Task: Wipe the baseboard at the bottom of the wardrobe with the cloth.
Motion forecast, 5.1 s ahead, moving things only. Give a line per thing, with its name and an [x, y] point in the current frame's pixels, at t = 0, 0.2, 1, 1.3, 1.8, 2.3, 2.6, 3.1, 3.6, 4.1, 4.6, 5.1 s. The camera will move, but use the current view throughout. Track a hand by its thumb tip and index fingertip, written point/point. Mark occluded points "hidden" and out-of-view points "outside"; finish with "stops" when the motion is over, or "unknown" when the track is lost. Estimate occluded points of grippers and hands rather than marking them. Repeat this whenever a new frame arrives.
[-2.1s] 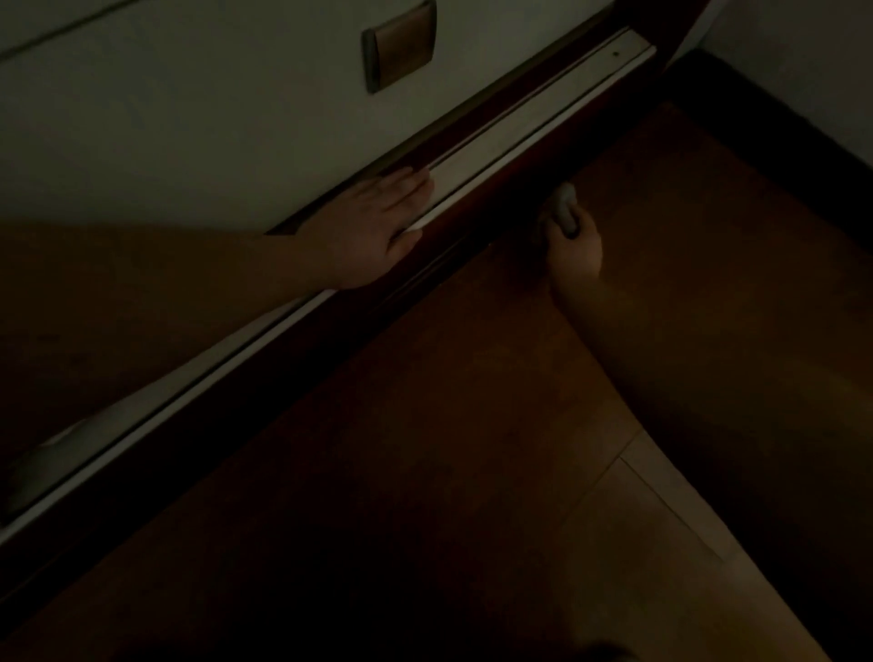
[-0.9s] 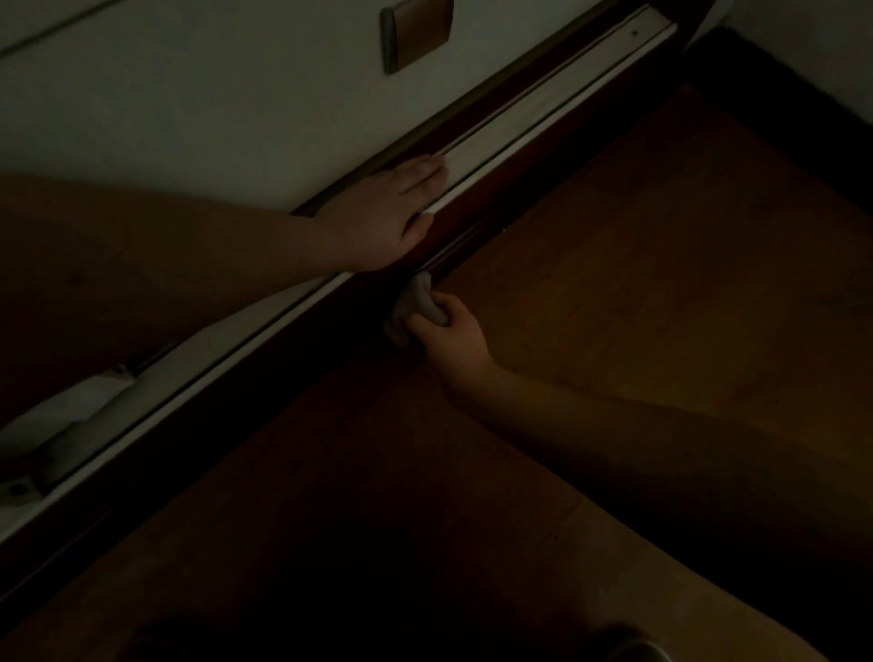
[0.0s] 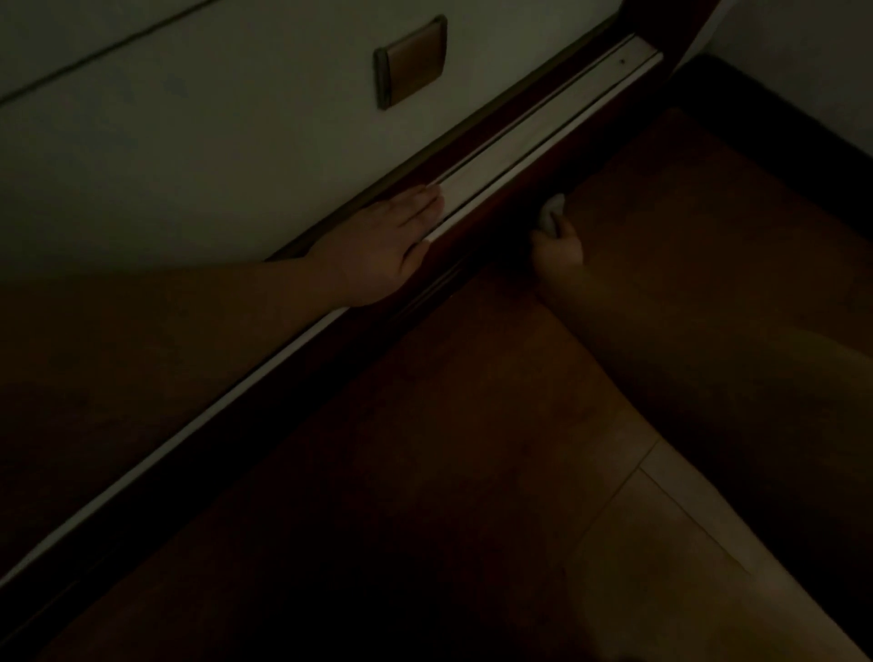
grey cleaning cloth: [550, 216] [487, 271] [550, 286] [653, 270] [625, 280] [631, 280] [714, 198] [713, 94] [700, 74] [612, 146] [540, 209] [591, 216]
left hand: [426, 244]/[435, 199] [424, 244]/[436, 199] [462, 239]/[476, 186] [480, 222]/[485, 161] [464, 198]/[478, 162] [570, 123]/[575, 82] [583, 127]/[583, 92] [583, 124]/[583, 94] [582, 123]/[582, 97] [568, 134]/[580, 98] [573, 123]/[582, 87] [574, 121]/[582, 86]
right hand: [533, 238]/[554, 215] [468, 289]/[493, 267] [554, 303]/[552, 276] [640, 289]/[659, 250] [610, 311]/[633, 267] [618, 315]/[644, 264] [698, 217]/[721, 187] [703, 108]/[725, 84] [695, 82]/[702, 70] [599, 162]/[610, 141] [523, 228]/[536, 202] [584, 231]/[596, 214]

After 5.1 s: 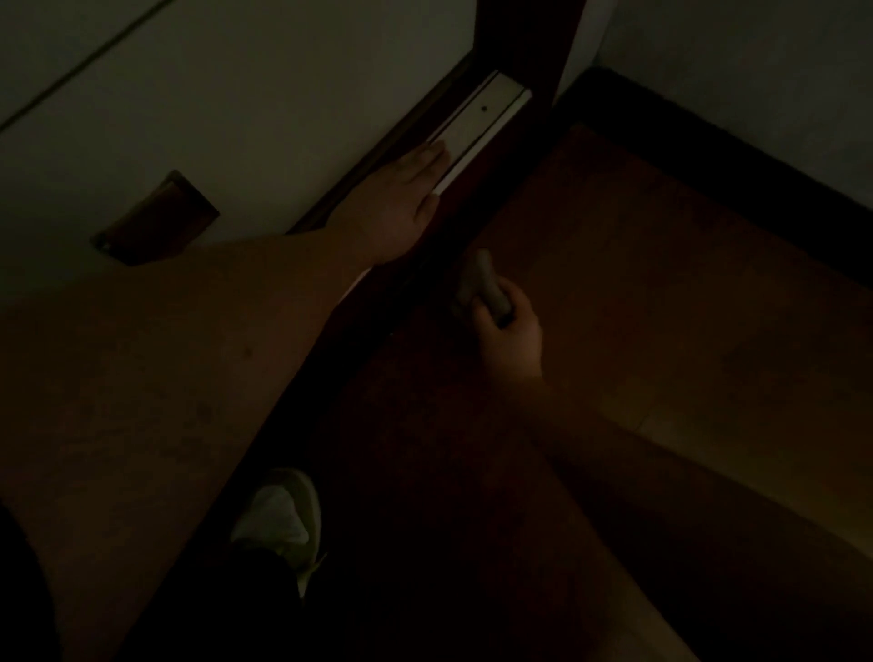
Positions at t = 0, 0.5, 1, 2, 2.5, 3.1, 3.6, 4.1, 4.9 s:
grey cleaning cloth: [482, 287] [585, 134] [559, 149] [452, 314] [593, 126] [492, 234] [374, 379] [568, 247] [755, 211]
left hand: [436, 194]/[443, 149] [435, 198]/[445, 155] [435, 199]/[443, 155] [436, 192]/[445, 150] [437, 196]/[446, 156] [432, 199]/[442, 158] [435, 195]/[445, 156] [443, 170]/[460, 140] [510, 170]/[524, 128]
right hand: [473, 307]/[489, 281] [577, 148]/[594, 127] [548, 165]/[563, 147] [452, 328]/[457, 308] [583, 140]/[598, 129] [476, 257]/[498, 228] [363, 395]/[376, 367] [566, 252]/[573, 240] [736, 211]/[762, 194]

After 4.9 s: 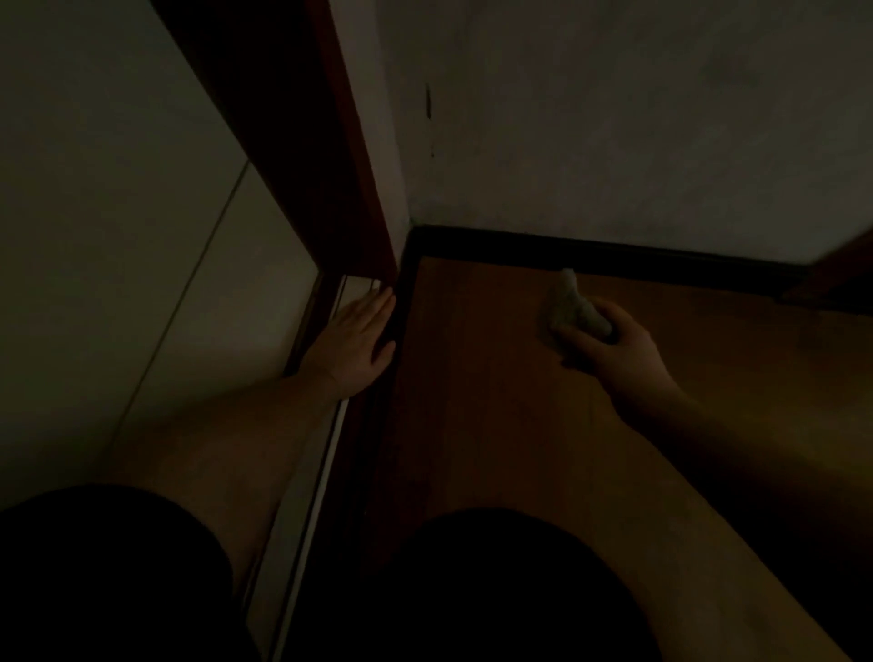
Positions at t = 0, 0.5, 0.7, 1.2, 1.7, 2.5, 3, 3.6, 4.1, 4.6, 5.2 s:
grey cleaning cloth: [573, 317] [513, 289] [489, 293] [432, 240] [523, 249] [516, 259] [642, 260] [493, 278] [440, 257] [532, 263] [555, 302]
left hand: [395, 342]/[388, 301] [391, 339]/[387, 298] [390, 339]/[387, 298] [388, 338]/[388, 303] [389, 342]/[385, 304] [388, 340]/[383, 305] [399, 342]/[400, 320] [454, 397]/[442, 334] [463, 431]/[433, 357] [466, 430]/[459, 347] [540, 420]/[515, 344]
right hand: [562, 326]/[571, 300] [497, 295]/[517, 272] [475, 306]/[489, 285] [425, 246]/[440, 238] [528, 256]/[536, 253] [516, 277]/[527, 257] [651, 272]/[660, 263] [498, 293]/[507, 274] [435, 266]/[448, 255] [537, 272]/[550, 261] [554, 315]/[568, 296]

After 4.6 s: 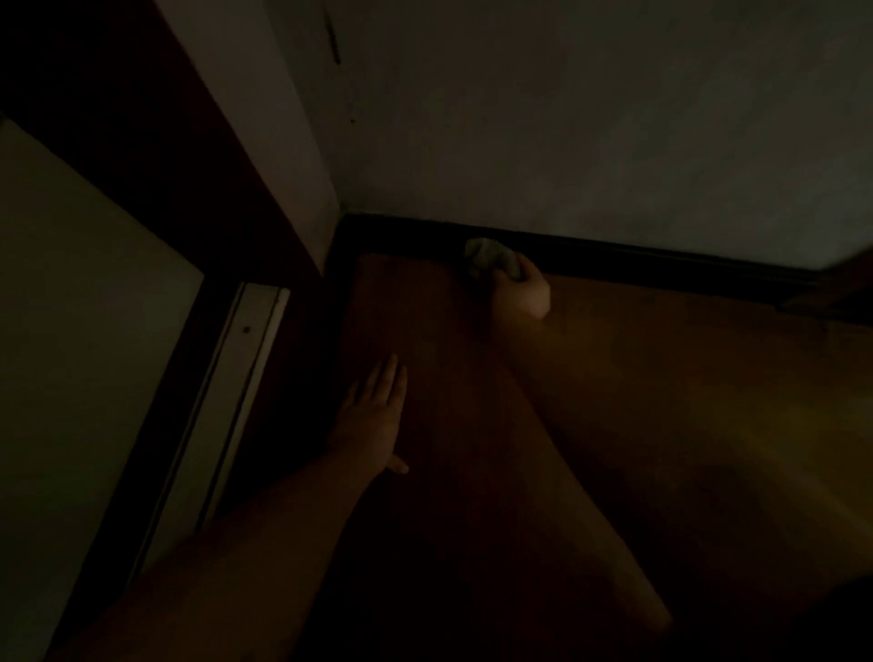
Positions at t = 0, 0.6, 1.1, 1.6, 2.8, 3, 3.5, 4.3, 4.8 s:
grey cleaning cloth: [490, 259] [514, 310] [509, 269] [552, 272] [807, 287] [739, 272] [627, 278] [735, 292] [574, 281]
left hand: [407, 466]/[400, 363] [496, 452]/[469, 358] [495, 453]/[470, 359] [498, 454]/[474, 362] [564, 469]/[575, 374] stops
right hand: [495, 270]/[512, 256] [512, 326]/[531, 301] [511, 283]/[530, 263] [560, 285]/[571, 269] [786, 291]/[803, 285] [716, 282]/[738, 270] [617, 297]/[632, 277] [701, 301]/[733, 293] [569, 301]/[582, 269]

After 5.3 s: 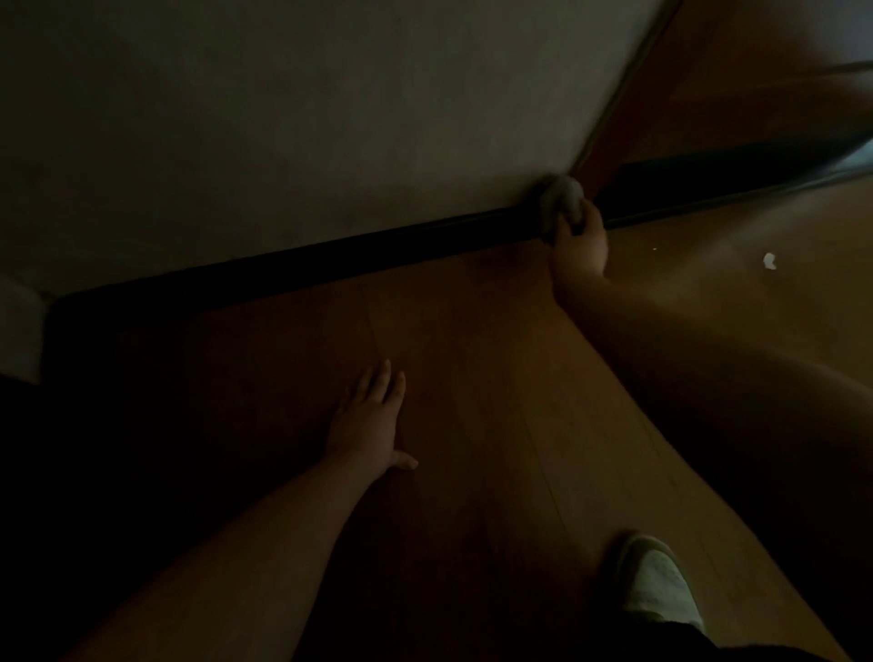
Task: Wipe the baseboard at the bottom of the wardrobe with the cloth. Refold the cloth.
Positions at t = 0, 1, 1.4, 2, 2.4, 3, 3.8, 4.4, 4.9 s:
grey cleaning cloth: [561, 203] [478, 362] [549, 364] hidden hidden hidden hidden hidden hidden
left hand: [416, 456]/[400, 365] [403, 520]/[407, 414] [418, 472]/[399, 390] unknown
right hand: [560, 218]/[576, 199] [498, 391]/[485, 345] [569, 418]/[566, 345] unknown

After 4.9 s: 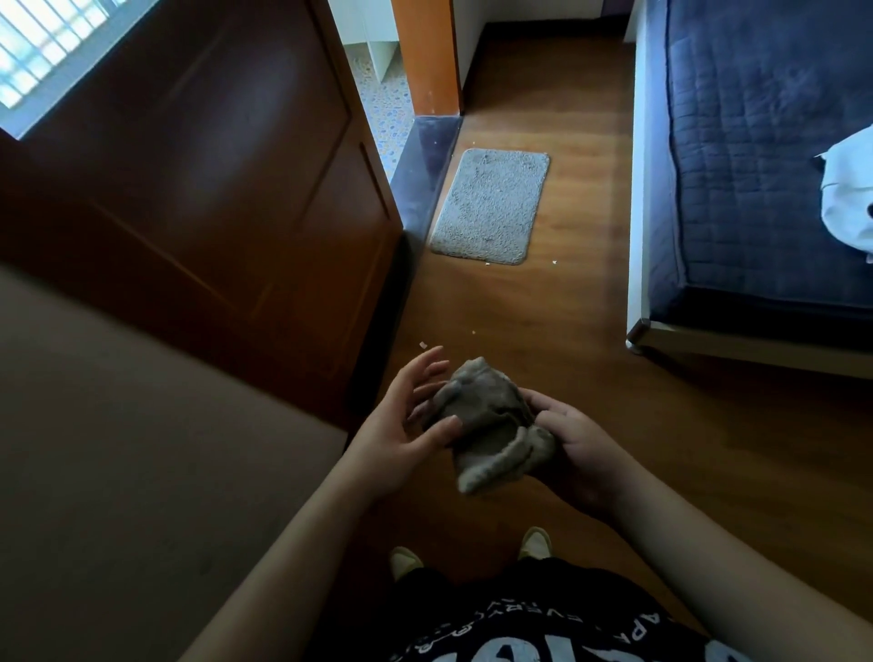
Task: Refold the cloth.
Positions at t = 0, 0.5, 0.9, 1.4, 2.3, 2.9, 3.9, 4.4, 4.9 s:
grey cleaning cloth: [487, 424] [451, 411] [461, 450] [462, 447] [454, 405] [451, 391] [499, 406] [503, 407] [462, 380]
left hand: [465, 422]/[446, 351] [438, 425]/[427, 401] [436, 427]/[412, 366] [439, 426]/[442, 389] [462, 416]/[443, 374] [375, 361]/[380, 355] [495, 381]/[492, 358] [503, 374]/[499, 367] [410, 337]/[420, 340]
right hand: [514, 426]/[482, 399] [483, 435]/[473, 391] [481, 412]/[473, 392] [493, 398]/[470, 391] [459, 393]/[458, 386] [524, 341]/[502, 347] [526, 408]/[496, 375] [546, 402]/[557, 350] [514, 375]/[509, 364]

